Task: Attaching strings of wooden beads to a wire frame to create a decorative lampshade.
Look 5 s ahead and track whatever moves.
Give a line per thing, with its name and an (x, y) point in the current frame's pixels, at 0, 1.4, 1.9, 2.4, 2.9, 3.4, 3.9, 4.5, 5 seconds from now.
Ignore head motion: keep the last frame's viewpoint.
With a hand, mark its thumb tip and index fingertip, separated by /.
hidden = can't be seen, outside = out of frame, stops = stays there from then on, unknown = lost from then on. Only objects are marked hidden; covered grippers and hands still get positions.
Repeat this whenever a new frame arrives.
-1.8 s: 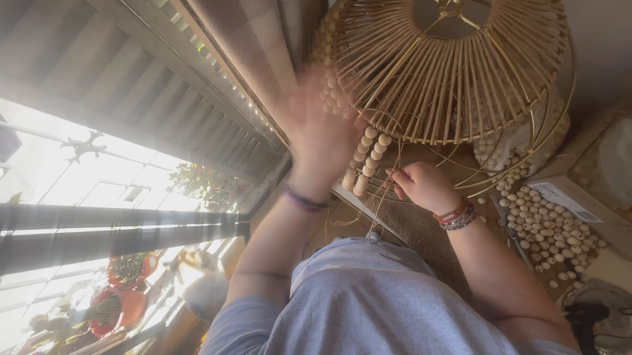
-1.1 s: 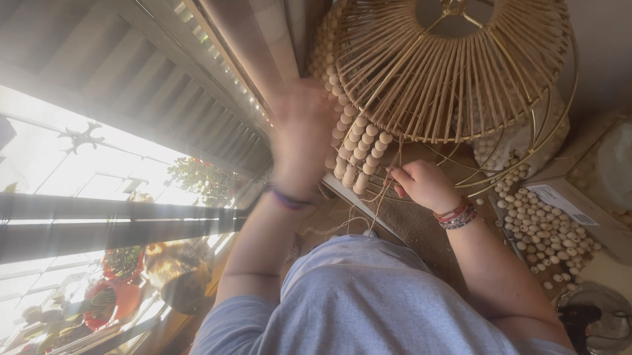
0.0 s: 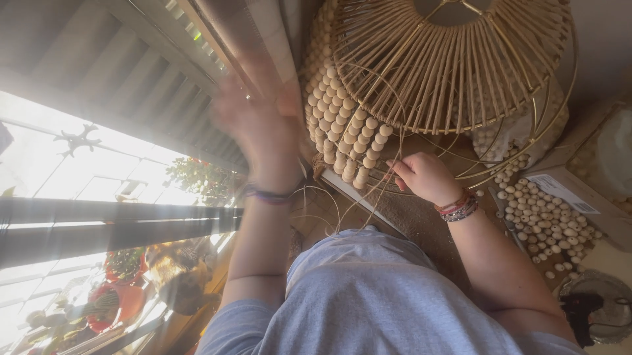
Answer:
long strand of jute twine: (395, 164) (392, 168) (388, 172) (390, 173) (395, 170) (397, 163) (384, 171) (385, 166) (401, 159)
left hand: (289, 86)/(270, 82) (370, 105)/(350, 104) (353, 131)/(335, 131) (376, 116)/(358, 108) (416, 126)/(388, 103) (264, 101)/(226, 84) (289, 91)/(272, 89) (256, 91)/(248, 62) (307, 87)/(294, 103)

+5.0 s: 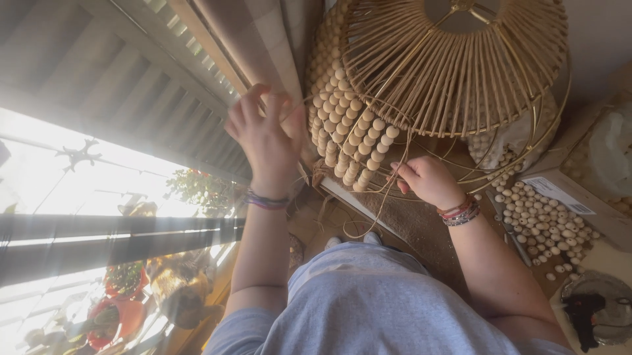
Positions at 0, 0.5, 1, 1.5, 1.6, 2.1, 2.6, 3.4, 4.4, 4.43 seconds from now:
left hand: (306, 102)/(294, 117) (267, 91)/(255, 88) (298, 91)/(281, 83) (285, 91)/(257, 62) (350, 99)/(334, 81) (401, 120)/(412, 77) (367, 118)/(353, 111) (292, 85)/(283, 47) (308, 83)/(299, 62) (337, 93)/(327, 68)

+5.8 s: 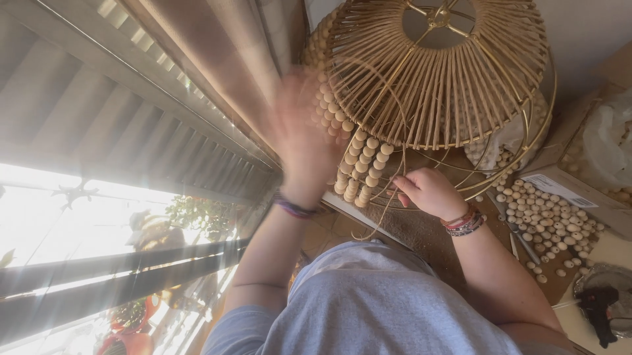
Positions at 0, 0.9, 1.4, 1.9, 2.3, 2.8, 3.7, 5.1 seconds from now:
long strand of jute twine: (398, 174) (404, 178) (406, 172) (409, 161) (411, 160) (403, 171) (399, 170) (413, 182)
left hand: (309, 95)/(285, 82) (396, 134)/(407, 122) (395, 141)/(406, 137) (396, 138)/(403, 138) (403, 148)/(405, 135) (403, 144)/(406, 128) (428, 133)/(415, 121) (403, 197)/(412, 195)
right hand: (392, 177)/(404, 204) (395, 178)/(399, 202) (398, 181)/(409, 198) (405, 184)/(401, 164) (411, 144)/(409, 157) (394, 137)/(391, 138) (412, 132)/(426, 112) (415, 193)/(430, 191)

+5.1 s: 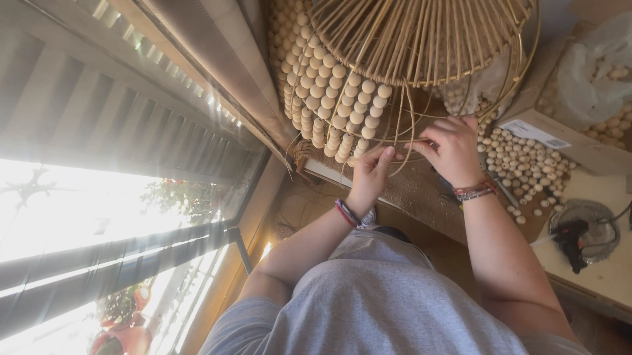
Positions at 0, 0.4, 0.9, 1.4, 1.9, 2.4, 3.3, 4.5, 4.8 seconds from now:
wire lampshade frame with twine and wooden beads: (410, 44) (410, 44) (410, 44) (410, 44) (410, 44) (387, 56) (387, 53) (395, 47) (383, 59)
long strand of jute twine: (405, 133) (405, 136) (393, 138) (393, 139) (400, 134) (399, 135) (378, 134) (362, 127) (351, 137)
left hand: (396, 149)/(405, 146) (394, 151)/(396, 167) (393, 151)/(400, 153) (404, 168)/(390, 164) (392, 140)/(405, 154) (395, 141)/(404, 159) (385, 146)/(388, 172) (367, 139)/(371, 162) (357, 150)/(358, 177)
right hand: (408, 145)/(423, 142) (406, 148)/(421, 145) (407, 146)/(422, 142) (408, 145)/(422, 142) (409, 145)/(423, 140) (410, 155)/(415, 174) (480, 43)/(509, 20) (476, 40)/(485, 32) (368, 99)/(370, 71)

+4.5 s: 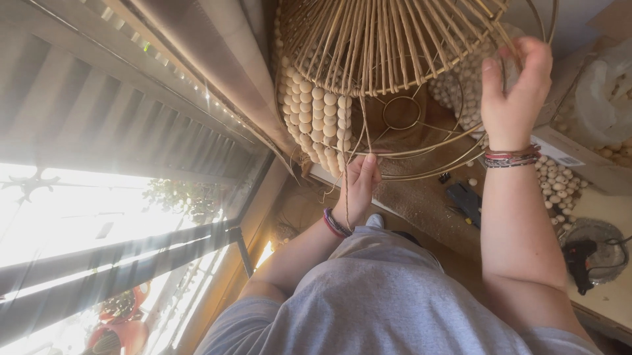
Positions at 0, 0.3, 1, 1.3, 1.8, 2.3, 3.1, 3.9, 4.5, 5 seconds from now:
wire lampshade frame with twine and wooden beads: (405, 59) (389, 74) (387, 87) (380, 88) (385, 87) (384, 85) (385, 80) (389, 72) (394, 73) (393, 80)
long strand of jute twine: (366, 143) (355, 152) (359, 164) (369, 173) (354, 165) (355, 164) (357, 166) (358, 161) (354, 164) (353, 168)
left hand: (371, 155)/(374, 179) (361, 166)/(360, 193) (363, 168)/(369, 185) (359, 166)/(375, 178) (360, 165)/(378, 174) (362, 164)/(372, 183) (356, 162)/(371, 176) (356, 163)/(364, 180) (358, 163)/(370, 183) (357, 164)/(367, 187)
right hand: (491, 60)/(500, 54) (373, 124)/(377, 95) (355, 189)/(349, 189) (377, 199)/(382, 186) (361, 190)/(374, 149) (360, 178)/(361, 154) (392, 232)/(399, 238) (354, 165)/(365, 186) (351, 168)/(360, 188) (350, 175)/(354, 192)

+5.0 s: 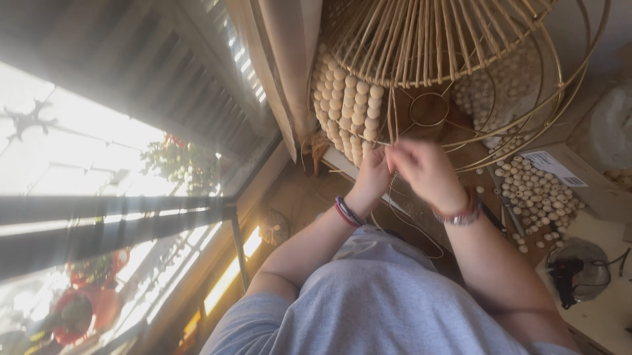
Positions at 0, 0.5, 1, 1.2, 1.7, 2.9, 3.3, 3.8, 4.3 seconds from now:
wire lampshade frame with twine and wooden beads: (444, 59) (435, 63) (434, 65) (433, 62) (436, 62) (436, 61) (434, 63) (432, 66) (430, 65)
right hand: (394, 143)/(394, 163) (392, 144)/(393, 138) (390, 148)/(389, 163) (412, 230)/(414, 243) (410, 231)/(413, 244) (401, 155)/(400, 173) (392, 141)/(387, 139) (385, 156)/(383, 174) (391, 166)/(401, 180)

